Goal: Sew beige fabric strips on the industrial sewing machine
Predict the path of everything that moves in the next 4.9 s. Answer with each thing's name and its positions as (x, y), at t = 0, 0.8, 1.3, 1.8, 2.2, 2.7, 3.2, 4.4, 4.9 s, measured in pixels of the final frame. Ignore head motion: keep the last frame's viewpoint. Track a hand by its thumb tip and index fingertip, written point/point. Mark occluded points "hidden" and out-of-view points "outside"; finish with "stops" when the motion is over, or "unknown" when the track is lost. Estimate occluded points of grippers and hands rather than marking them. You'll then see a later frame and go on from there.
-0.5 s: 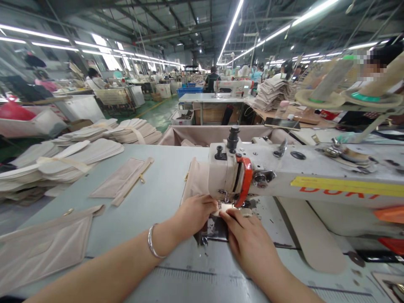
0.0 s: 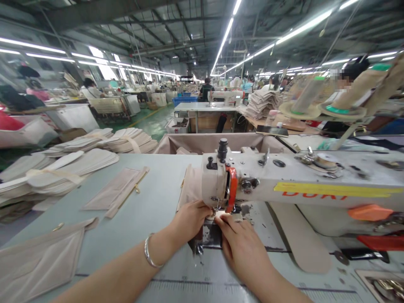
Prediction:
beige rounded fabric strip: (300, 236) (290, 225) (301, 233) (219, 274) (217, 273) (217, 272) (217, 272) (229, 286) (229, 287)
beige zipper pocket panel: (118, 191) (118, 191) (118, 191) (118, 191) (118, 191) (110, 192) (142, 189) (192, 274) (193, 276)
right hand: (227, 236)/(216, 219) (290, 237)/(300, 219) (307, 261)/(318, 229) (241, 299)/(227, 268) (237, 291)/(225, 263) unknown

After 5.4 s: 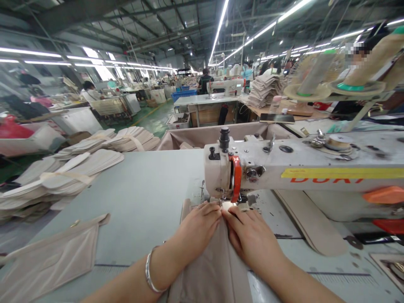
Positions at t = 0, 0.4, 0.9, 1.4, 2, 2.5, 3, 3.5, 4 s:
beige rounded fabric strip: (239, 271) (238, 268) (235, 259) (228, 230) (224, 211) hidden hidden hidden hidden
beige zipper pocket panel: (202, 261) (201, 245) (202, 226) (199, 206) (196, 187) (197, 182) (196, 180) (195, 179) (193, 151)
beige rounded fabric strip: (312, 222) (312, 222) (312, 222) (312, 222) (312, 222) (312, 222) (312, 222) (312, 222) (302, 214)
left hand: (219, 219)/(227, 215) (224, 283)/(235, 266) (223, 281)/(233, 263) (216, 250)/(228, 244) (216, 214)/(224, 216) (214, 203)/(220, 208) (212, 202)/(219, 205) (211, 203)/(220, 206) (206, 195)/(209, 192)
right hand: (232, 225)/(223, 212) (234, 226)/(224, 213) (232, 225)/(223, 213) (233, 225)/(223, 213) (234, 225)/(223, 211) (233, 223)/(222, 207) (233, 223)/(223, 208) (264, 223)/(254, 217) (305, 226)/(317, 207)

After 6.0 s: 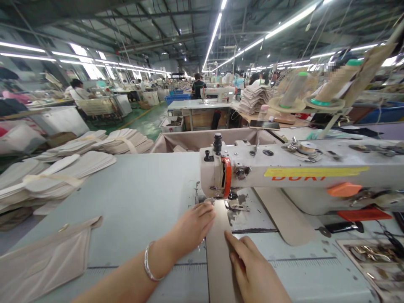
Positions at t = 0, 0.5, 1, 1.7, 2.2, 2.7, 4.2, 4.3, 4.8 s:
beige rounded fabric strip: (220, 252) (218, 255) (219, 243) (220, 258) (230, 266) (229, 260) (228, 256) (227, 254) (220, 229)
beige zipper pocket panel: (45, 256) (45, 256) (33, 280) (153, 227) (197, 257) (199, 242) (195, 227) (196, 221) (194, 200)
left hand: (214, 221)/(220, 218) (207, 221)/(217, 216) (85, 222)/(74, 226) (166, 190)/(166, 190) (208, 209)/(209, 210) (209, 205)/(210, 207) (218, 277)/(221, 273) (217, 267)/(220, 267) (211, 245)/(222, 243)
right hand: (238, 254)/(226, 233) (236, 250)/(226, 231) (230, 241)/(225, 234) (224, 223)/(214, 215) (222, 223)/(215, 209) (223, 223)/(215, 209) (225, 224)/(216, 213) stops

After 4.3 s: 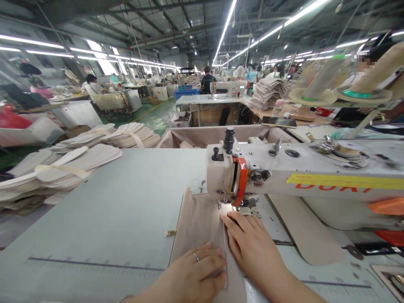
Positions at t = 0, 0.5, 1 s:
beige rounded fabric strip: (234, 268) (226, 237) (223, 216)
beige zipper pocket panel: (199, 234) (199, 208) (196, 190)
left hand: (221, 281)/(225, 280) (216, 255)/(228, 253) (215, 219)/(223, 221)

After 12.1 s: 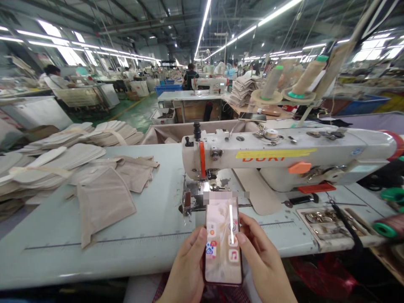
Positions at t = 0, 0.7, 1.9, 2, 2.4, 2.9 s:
smartphone: (223, 238) (224, 243) (225, 248) stops
left hand: (210, 229)/(219, 225) (211, 237)/(223, 234) (212, 236)/(224, 237) (212, 237)/(224, 237) (210, 237)/(224, 236) (206, 235)/(220, 234)
right hand: (242, 233)/(239, 216) (222, 236)/(236, 213) (240, 258)/(236, 232) (240, 258)/(236, 232) (239, 241)/(238, 220) (242, 270)/(238, 236)

